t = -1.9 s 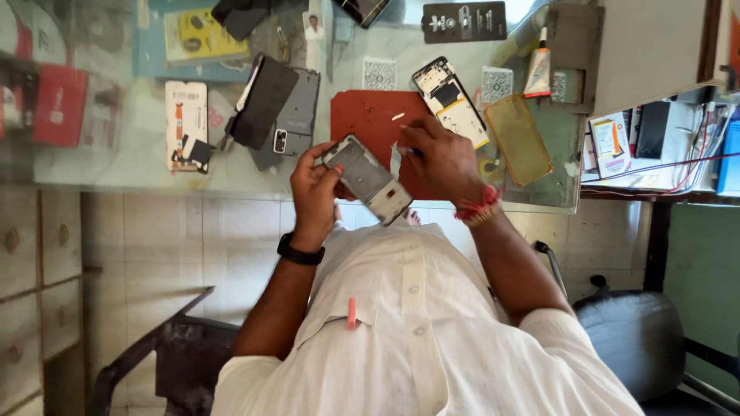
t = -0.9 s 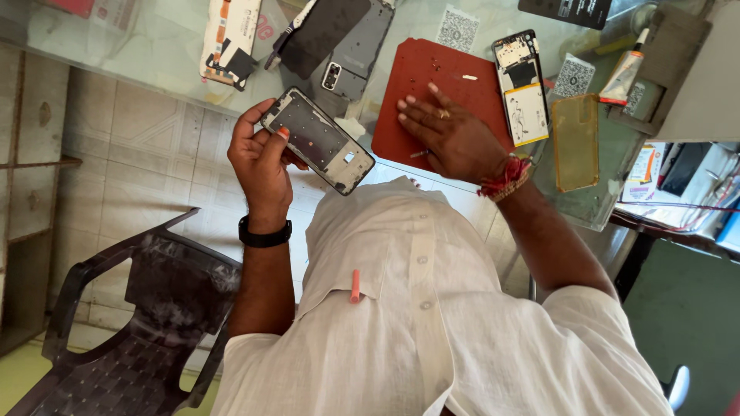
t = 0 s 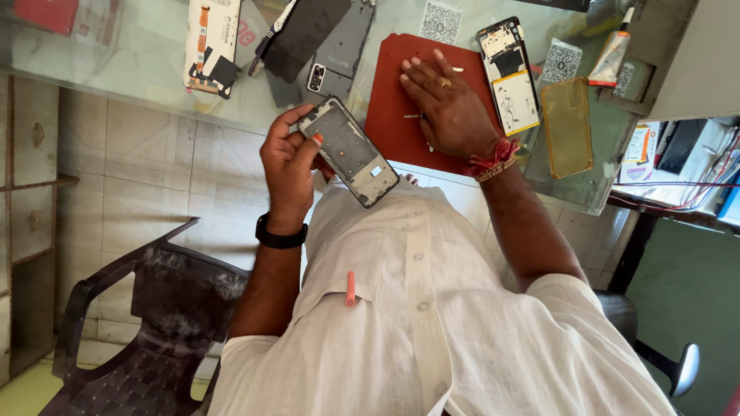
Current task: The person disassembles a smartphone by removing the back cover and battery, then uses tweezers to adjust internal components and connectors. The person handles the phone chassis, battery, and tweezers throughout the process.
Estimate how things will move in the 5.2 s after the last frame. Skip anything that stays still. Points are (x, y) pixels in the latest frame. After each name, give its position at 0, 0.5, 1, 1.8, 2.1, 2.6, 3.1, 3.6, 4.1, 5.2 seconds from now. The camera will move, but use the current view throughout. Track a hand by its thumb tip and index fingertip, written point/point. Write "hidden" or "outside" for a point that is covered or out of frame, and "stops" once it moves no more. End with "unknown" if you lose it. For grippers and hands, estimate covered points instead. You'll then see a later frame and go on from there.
grey phone chassis frame: (349, 153) (389, 153) (435, 138) (421, 147) (423, 151) stops
dark precision screwdriver: (415, 116) (427, 105) (525, 140) (483, 143) (457, 131) stops
left hand: (319, 135)/(311, 108) (366, 136)/(361, 109) (414, 123)/(412, 96) (405, 122)/(398, 105) (404, 123)/(401, 106) (408, 123)/(410, 104) (408, 125)/(412, 108) (408, 123)/(418, 99) stops
right hand: (426, 115)/(403, 75) (434, 106)/(425, 61) (520, 150)/(535, 124) (466, 137)/(466, 124) (431, 117)/(441, 114) stops

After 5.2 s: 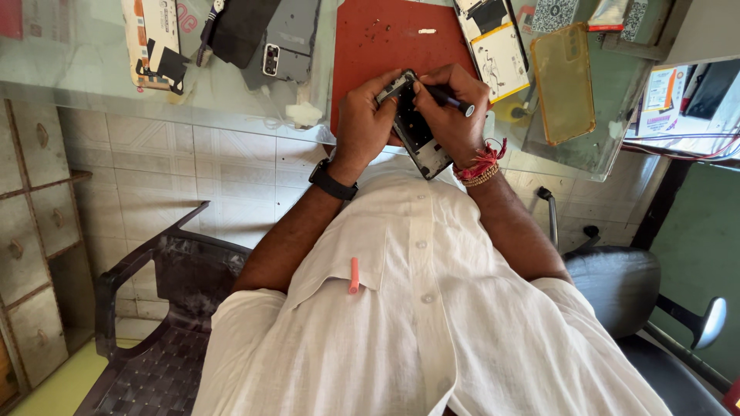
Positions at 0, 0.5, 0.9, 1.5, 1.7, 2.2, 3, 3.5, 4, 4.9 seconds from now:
grey phone chassis frame: (415, 125) (415, 125) (415, 124) (414, 126) (414, 126) (418, 125) (410, 106) (409, 108) (409, 109) (395, 102)
dark precision screwdriver: (446, 98) (446, 96) (446, 95) (445, 97) (445, 98) (473, 87) (475, 145) (467, 139) (450, 112) (417, 62)
left hand: (392, 96)/(401, 68) (392, 96)/(400, 68) (391, 97)/(399, 70) (389, 100)/(395, 74) (391, 96)/(398, 68) (394, 99)/(399, 72) (385, 90)/(376, 61) (385, 91)/(379, 61) (384, 92)/(374, 63) (382, 85)/(373, 56)
right hand: (418, 83)/(427, 83) (420, 82)/(427, 82) (417, 83)/(425, 82) (416, 86)/(424, 85) (415, 87)/(423, 86) (447, 71)/(454, 74) (456, 124)/(463, 124) (448, 120)/(457, 120) (481, 95)/(489, 97) (486, 116)/(500, 94)

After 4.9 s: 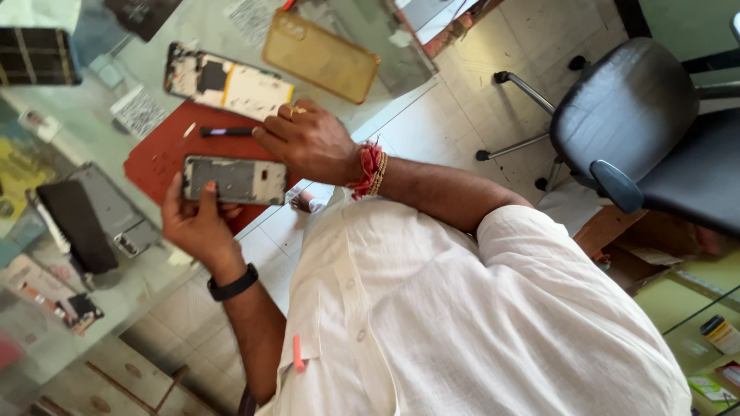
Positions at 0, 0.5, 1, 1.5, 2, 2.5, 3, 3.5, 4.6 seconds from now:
grey phone chassis frame: (235, 181) (182, 198) (109, 190) (249, 227) (236, 188) (286, 110) (278, 39) (309, 23) (335, 27)
dark precision screwdriver: (229, 132) (174, 155) stops
left hand: (209, 185)/(183, 174) (162, 217)/(124, 211) (52, 209)/(50, 213) (223, 243)/(204, 234) (165, 220)/(200, 144) (186, 133)/(252, 57) (204, 31)/outside (260, 6)/outside (288, 8)/(355, 7)
right hand: (275, 147)/(260, 129) (336, 173)/(332, 169) (312, 154)/(312, 156) (289, 216)/(288, 211) (286, 163)/(301, 177) (340, 82)/(358, 106) outside outside outside

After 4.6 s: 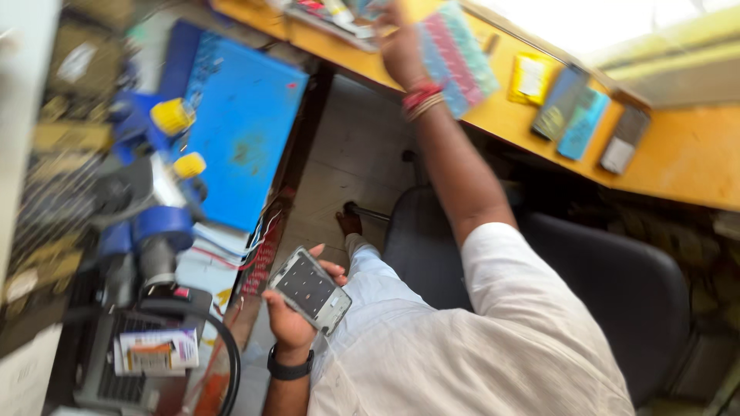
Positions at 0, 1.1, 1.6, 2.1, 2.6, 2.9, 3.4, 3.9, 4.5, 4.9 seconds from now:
grey phone chassis frame: (310, 290) (360, 284) (363, 284) (364, 279) (343, 304) (319, 328) outside outside outside outside
dark precision screwdriver: hidden hidden hidden hidden hidden hidden hidden outside outside (179, 347)
metal tweezers: (490, 45) (490, 45) (490, 45) (498, 19) (513, 26) (525, 31) (364, 156) (181, 299) (237, 271) (267, 255)
blue, pink and green compartment organizer: (454, 60) (454, 30) (457, 10) (457, 10) (457, 10) (457, 10) (457, 10) hidden hidden hidden
left hand: (265, 295)/(323, 249) (314, 285)/(365, 240) (317, 287)/(369, 239) (316, 283)/(365, 232) (301, 310)/(355, 248) (285, 339)/(348, 270) outside outside outside outside
right hand: (378, 23)/(384, 6) (437, 56)/(484, 38) (510, 62)/(518, 69) (505, 52)/(509, 60) (519, 23)/(518, 36) (540, 80)/(539, 79) (298, 260)/(296, 255) outside (133, 396)/(109, 395) (205, 333)/(205, 331)

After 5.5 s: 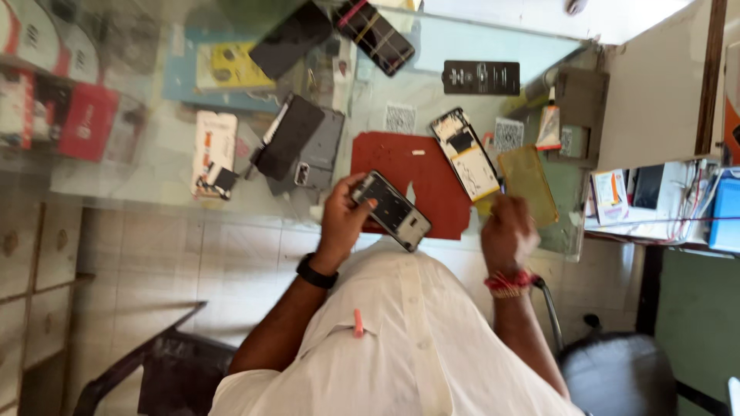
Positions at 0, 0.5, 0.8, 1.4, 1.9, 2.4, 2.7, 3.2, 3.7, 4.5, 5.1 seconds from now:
grey phone chassis frame: (391, 210) (348, 239) (353, 247) (381, 233) (399, 215) (397, 222) (396, 225) stops
dark precision screwdriver: (502, 185) (501, 220) stops
metal tweezers: (468, 210) (438, 190) (455, 182) (456, 176) (458, 170) (438, 189) (414, 185) (404, 205) (403, 203) stops
left hand: (375, 197)/(367, 171) (325, 244)/(306, 222) (331, 248)/(315, 225) (360, 228)/(349, 206) (377, 208)/(370, 188) (371, 207)/(365, 201) stops
right hand: (497, 202)/(494, 188) (390, 225)/(362, 202) (407, 212)/(382, 188) (427, 203)/(406, 179) (466, 164)/(456, 152) (441, 184)/(423, 183) (403, 192)/(405, 186) (381, 202)/(380, 197) stops

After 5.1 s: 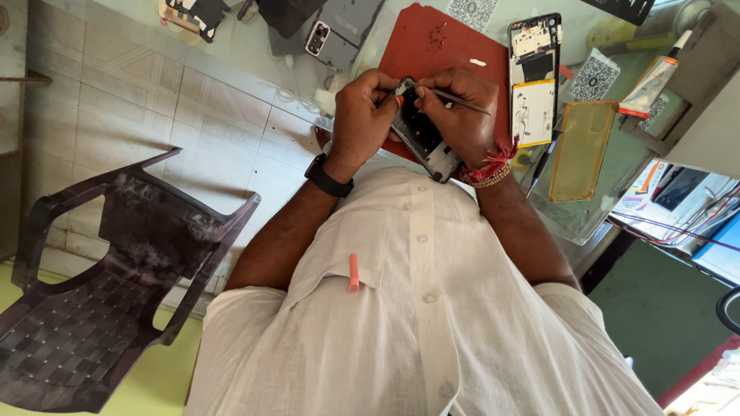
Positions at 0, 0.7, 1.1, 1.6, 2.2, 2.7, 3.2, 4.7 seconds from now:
metal tweezers: (454, 99) (452, 103) (454, 103) (455, 102) (456, 98) outside hidden (455, 105)
right hand: (422, 92)/(422, 87) (421, 94)/(422, 88) (423, 93)/(423, 88) (423, 93)/(423, 88) (427, 87)/(428, 83) outside unknown

